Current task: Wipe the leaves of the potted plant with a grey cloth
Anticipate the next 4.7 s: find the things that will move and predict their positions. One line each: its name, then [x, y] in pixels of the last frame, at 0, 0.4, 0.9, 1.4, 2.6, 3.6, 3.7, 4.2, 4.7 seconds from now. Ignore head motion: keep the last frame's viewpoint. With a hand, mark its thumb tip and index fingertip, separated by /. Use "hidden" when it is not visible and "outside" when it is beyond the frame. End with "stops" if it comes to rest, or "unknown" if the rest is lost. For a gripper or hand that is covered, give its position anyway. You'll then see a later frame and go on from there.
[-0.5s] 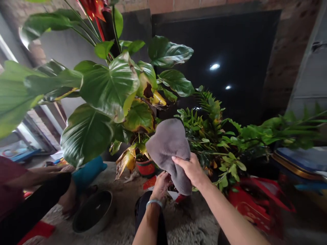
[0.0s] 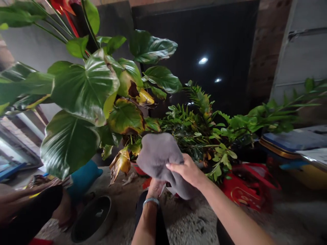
grey cloth: [162, 161] [180, 177] [192, 180] [195, 201] [186, 171] [178, 185] [175, 166] [186, 180] [191, 180]
right hand: [169, 169]/[169, 170] [183, 178]/[182, 175] [193, 180]/[195, 177] [196, 187]/[194, 190] [185, 171]/[186, 167] [177, 181]/[177, 179] [176, 173]/[176, 172] [190, 182]/[191, 176] unknown

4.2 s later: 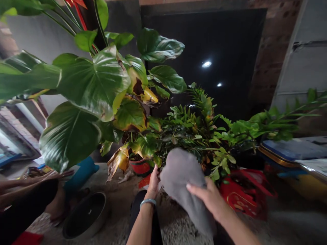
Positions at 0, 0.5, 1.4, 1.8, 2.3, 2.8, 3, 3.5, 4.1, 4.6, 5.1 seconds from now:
grey cloth: [185, 182] [189, 182] [197, 182] [198, 148] [207, 156] [190, 146] [183, 142] [176, 147] [165, 149] [168, 147] [175, 169]
left hand: [157, 163]/[161, 165] [165, 167]/[166, 168] [170, 171]/[169, 173] [170, 172]/[169, 172] [168, 172]/[167, 172] [166, 173]/[165, 169] [167, 175]/[167, 169] [159, 168]/[166, 170] [154, 164]/[166, 168] unknown

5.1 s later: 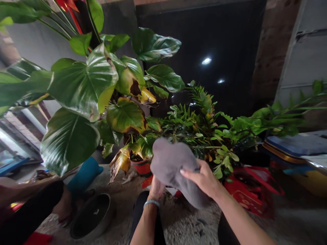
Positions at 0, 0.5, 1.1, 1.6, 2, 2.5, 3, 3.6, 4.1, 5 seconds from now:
grey cloth: [176, 168] [191, 170] [202, 167] [199, 179] [190, 189] [194, 181] [172, 160] [166, 167] [161, 152] [169, 165]
right hand: [182, 173]/[180, 170] [195, 171]/[194, 167] [204, 161]/[203, 159] [202, 168]/[199, 169] [192, 175]/[189, 179] [195, 168]/[192, 171] [176, 165]/[176, 163] [167, 169]/[167, 167] [166, 160]/[165, 158] [171, 172]/[170, 168]

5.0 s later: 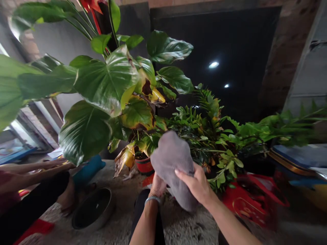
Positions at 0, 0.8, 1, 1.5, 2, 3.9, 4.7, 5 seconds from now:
grey cloth: [174, 164] [189, 172] [193, 194] [202, 199] [201, 193] [175, 168] [177, 167] [179, 189]
right hand: [176, 171]/[174, 167] [192, 167]/[189, 168] [198, 191]/[196, 187] [206, 187]/[200, 192] [203, 177]/[200, 181] [179, 170]/[177, 168] [179, 170]/[179, 168] [180, 189]/[178, 186]

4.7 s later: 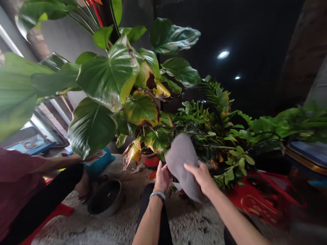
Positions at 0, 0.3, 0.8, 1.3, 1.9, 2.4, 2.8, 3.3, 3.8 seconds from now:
grey cloth: [183, 163] [185, 184] [194, 190] [197, 197] [218, 178] [211, 188] [201, 186] [183, 169] [178, 161]
left hand: [161, 158]/[172, 163] [164, 159]/[172, 162] [163, 158]/[172, 164] [165, 159]/[175, 163] [168, 160]/[174, 164] [168, 161]/[174, 165] [169, 162]/[176, 165] [164, 160]/[175, 163] [164, 161]/[173, 161]
right hand: [185, 166]/[185, 163] [187, 184]/[184, 181] [195, 184]/[193, 180] [199, 191]/[196, 185] [222, 168]/[218, 168] [212, 173]/[210, 174] [201, 173]/[199, 174] [184, 169]/[183, 168] [181, 165]/[180, 163]

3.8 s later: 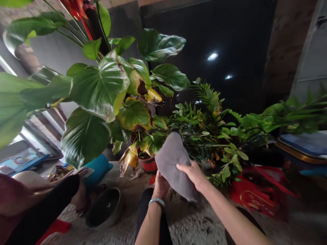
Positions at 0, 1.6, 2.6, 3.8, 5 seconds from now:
grey cloth: [175, 164] [168, 154] [172, 171] [203, 143] [182, 150]
left hand: [162, 165]/[171, 165] [163, 165]/[170, 163] [167, 167]/[181, 179] [161, 168]/[171, 164] [166, 168]/[176, 165]
right hand: [178, 168]/[177, 166] [172, 158]/[171, 156] [177, 176]/[176, 175] [205, 143]/[203, 144] [185, 153]/[183, 153]

